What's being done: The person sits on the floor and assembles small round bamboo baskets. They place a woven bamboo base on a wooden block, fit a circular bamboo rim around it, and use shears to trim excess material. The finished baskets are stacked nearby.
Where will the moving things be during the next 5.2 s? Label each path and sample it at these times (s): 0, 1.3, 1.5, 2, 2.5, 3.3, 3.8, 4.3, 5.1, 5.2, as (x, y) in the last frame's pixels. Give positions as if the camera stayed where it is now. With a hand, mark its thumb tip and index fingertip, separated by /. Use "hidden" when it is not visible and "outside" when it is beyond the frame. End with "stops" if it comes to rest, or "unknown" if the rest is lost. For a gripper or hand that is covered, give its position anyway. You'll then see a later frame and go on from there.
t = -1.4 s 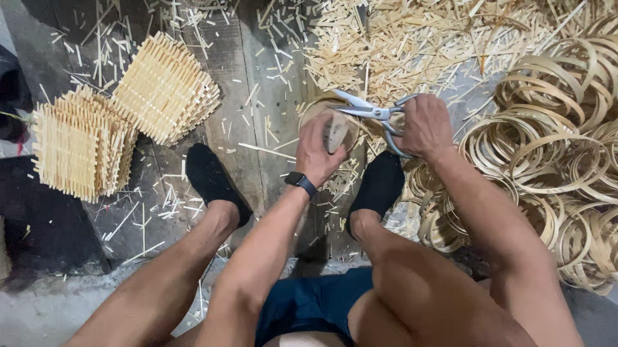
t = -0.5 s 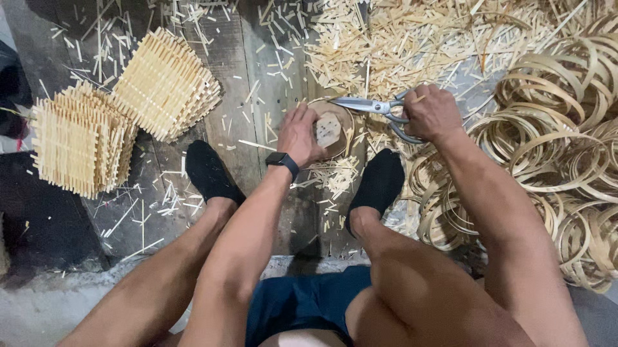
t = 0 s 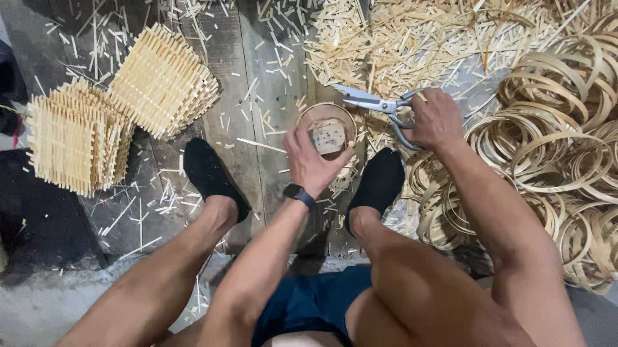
grey metal shears: (387, 106) (437, 77) stops
round wooden mould block with handle: (327, 135) (331, 134) (340, 138) (338, 133) (341, 117) (353, 158) (361, 163) (346, 171) (293, 156) (293, 156)
small round bamboo basket: (326, 132) (331, 132) (338, 132) (336, 135) (341, 116) (341, 135) (265, 65) hidden hidden hidden
left hand: (342, 150)/(317, 121) (313, 111)/(309, 108) (326, 111)/(324, 104) (321, 109)/(320, 106) (327, 139)/(329, 138) (326, 121)/(328, 123) (219, 20)/(236, 30) (288, 83)/(287, 90) (176, 121)/(144, 106) (171, 121)/(149, 109)
right hand: (401, 122)/(417, 105) (424, 107)/(459, 83) (370, 121)/(376, 108) (363, 121)/(363, 123) (360, 137)/(363, 141) (347, 157)/(357, 147) (374, 152)/(378, 157) (360, 158)/(356, 148) (355, 148)/(349, 148) (356, 147)/(350, 148)

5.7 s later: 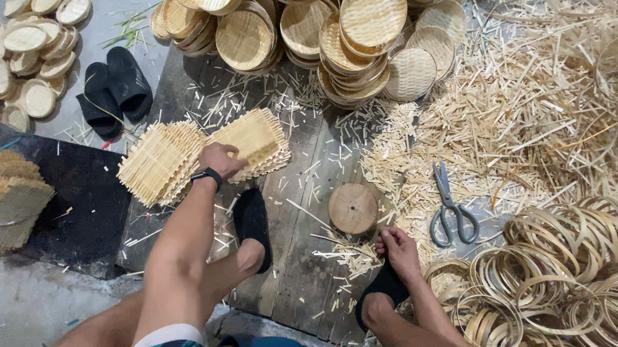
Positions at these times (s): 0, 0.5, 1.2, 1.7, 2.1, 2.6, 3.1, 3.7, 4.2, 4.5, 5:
woven bamboo base mat: (248, 141) (358, 179) (363, 209) (363, 207) (364, 207) (364, 205) (371, 209) stops
woven bamboo base mat: hidden hidden (313, 142) (272, 151) stops
circular bamboo rim: hidden hidden hidden hidden hidden hidden hidden outside (492, 308) (446, 326) (406, 322)
left hand: (242, 159)/(235, 152) (330, 210)/(343, 201) (309, 169)/(308, 169) (333, 204)/(330, 199) (339, 214)/(330, 207) (349, 234)/(346, 230) (354, 243)/(353, 243) (397, 270)/(393, 263) (477, 278)/(486, 276) (426, 249)/(436, 265) (391, 227)/(391, 269)
right hand: (384, 233)/(379, 232) (411, 217)/(396, 216) (385, 218)/(393, 216) (386, 217)/(395, 215) (386, 217)/(395, 216) (384, 217)/(394, 214) (532, 263)/(550, 262) (613, 316)/(612, 319) (527, 289)/(544, 289) (448, 291)/(454, 282) (393, 288)/(395, 279)

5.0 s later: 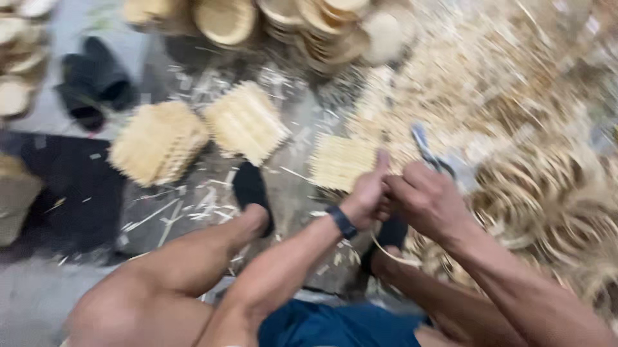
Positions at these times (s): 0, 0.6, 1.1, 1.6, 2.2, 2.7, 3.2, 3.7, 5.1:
woven bamboo base mat: (345, 162) (345, 162) (345, 162) (345, 162) (345, 162) (345, 162) (345, 162) (345, 162) (357, 147)
circular bamboo rim: (404, 227) (382, 148) (385, 153) (376, 145) (349, 159) (349, 153) (348, 154) (347, 157) (352, 153)
left hand: (381, 149)/(384, 188) (348, 107)/(360, 120) (364, 114)/(367, 129) (346, 119)/(351, 133) (327, 146)/(326, 137) (324, 149)/(323, 145) (324, 149)/(321, 147) (324, 153)/(321, 150) (351, 132)/(350, 133)
right hand: (391, 197)/(393, 186) (434, 114)/(419, 126) (420, 115)/(424, 147) (395, 131)/(394, 146) (374, 153)/(378, 152) (374, 155)/(377, 151) (374, 153)/(376, 152) (372, 156)/(374, 155) (369, 135)/(370, 131)

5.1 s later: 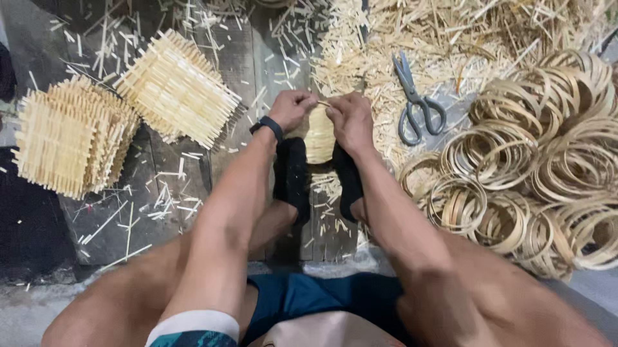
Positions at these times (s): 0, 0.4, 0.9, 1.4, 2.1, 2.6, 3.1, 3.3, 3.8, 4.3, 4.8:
grey metal shears: (413, 98) (413, 98) (413, 98) (413, 98) (413, 98) (406, 108) (386, 134) (363, 127) (364, 123) (371, 124) (372, 127)
round wooden mould block with handle: hidden hidden hidden hidden (318, 128) (316, 142) (320, 132) (324, 133) (329, 131) (331, 133) (328, 136)
woven bamboo base mat: (318, 133) (315, 135) (315, 139) (306, 147) (323, 138) (316, 142) (320, 129) (323, 128) (329, 125) (329, 128) (328, 131)
circular bamboo rim: (318, 132) (315, 136) (316, 139) (308, 147) (321, 135) (313, 143) (318, 132) (321, 130) (326, 128) (326, 131) (325, 134)
left hand: (314, 102)/(314, 101) (310, 104)/(311, 103) (306, 105)/(298, 97) (286, 131)/(286, 131) (304, 151)/(312, 142) (330, 150)/(313, 118) (333, 151)/(315, 115) (336, 146)/(309, 118) (339, 145)/(323, 113) (333, 149)/(328, 118) (323, 155)/(336, 125)
right hand: (332, 111)/(334, 105) (335, 116)/(336, 113) (322, 93)/(319, 93) (289, 116)/(303, 117) (441, 130)/(445, 126) (406, 136)/(419, 123) (385, 146)/(401, 133) (372, 145)/(389, 130) (380, 136)/(391, 123) (386, 133)/(395, 122) (389, 136)/(396, 126)

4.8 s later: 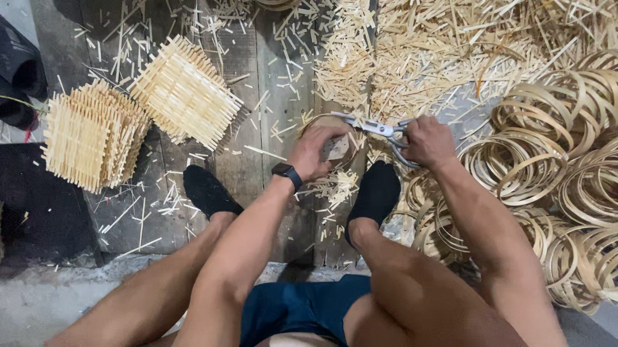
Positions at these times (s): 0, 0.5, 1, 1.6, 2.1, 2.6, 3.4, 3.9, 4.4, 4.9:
grey metal shears: (385, 130) (373, 125) (373, 127) (379, 128) (376, 129) (427, 95) (442, 92) stops
round wooden mould block with handle: (332, 143) (335, 143) (333, 142) (331, 143) (335, 146) (341, 144) (344, 154) (343, 153) (339, 142) (339, 141)
woven bamboo base mat: (329, 141) (331, 140) (330, 139) (330, 141) (332, 145) (339, 145) (344, 150) (343, 150) (339, 139) (340, 138)
circular bamboo rim: (329, 141) (331, 140) (330, 139) (330, 141) (332, 145) (339, 145) (344, 150) (343, 150) (339, 139) (340, 138)
left hand: (327, 161)/(341, 132) (341, 164)/(344, 135) (338, 159)/(329, 124) (334, 163)/(339, 127) (332, 163)/(350, 139) (347, 164)/(353, 137) (339, 132)/(339, 122) (336, 129)/(333, 121) (311, 144)/(312, 127) (310, 144)/(312, 137)
right hand: (404, 140)/(414, 130) (393, 137)/(407, 123) (384, 144)/(406, 128) (399, 137)/(409, 125) (393, 138)/(408, 127) (421, 121)/(441, 112) (363, 137)/(365, 132) (360, 134)/(363, 128) (365, 150)/(369, 147) (370, 147)/(367, 144)

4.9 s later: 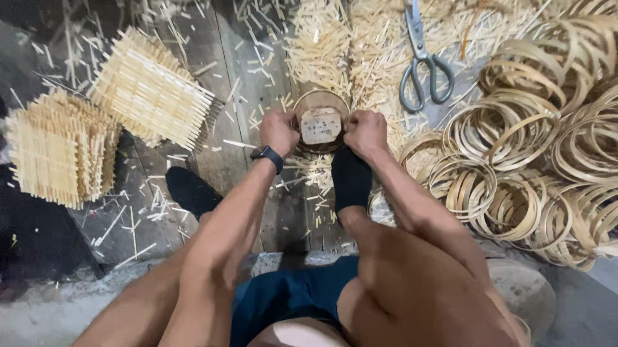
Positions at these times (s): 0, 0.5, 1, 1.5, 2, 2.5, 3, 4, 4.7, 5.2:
round wooden mould block with handle: (321, 123) (326, 131) (323, 129) (323, 128) (323, 125) (321, 137) (327, 146) (330, 143) (324, 149) (298, 143)
woven bamboo base mat: (321, 120) (325, 129) (322, 127) (323, 126) (323, 124) (316, 136) (300, 135) (242, 96) outside hidden
circular bamboo rim: (321, 120) (325, 129) (322, 127) (323, 126) (323, 124) (316, 136) (300, 135) (242, 96) outside hidden
left hand: (292, 130)/(293, 123) (319, 104)/(317, 96) (314, 97)/(310, 95) (298, 132)/(292, 132) (309, 147)/(295, 130) (299, 145)/(291, 125) (278, 116)/(283, 132) (197, 63)/(227, 71) outside (280, 131)/(290, 130)
right hand: (353, 126)/(349, 124) (352, 117)/(353, 112) (349, 119)/(352, 118) (350, 130)/(354, 131) (350, 135)/(354, 130) (332, 154)/(349, 118) (320, 149)/(327, 137) (340, 145)/(332, 135) (336, 145)/(326, 137) (322, 132)/(310, 130)

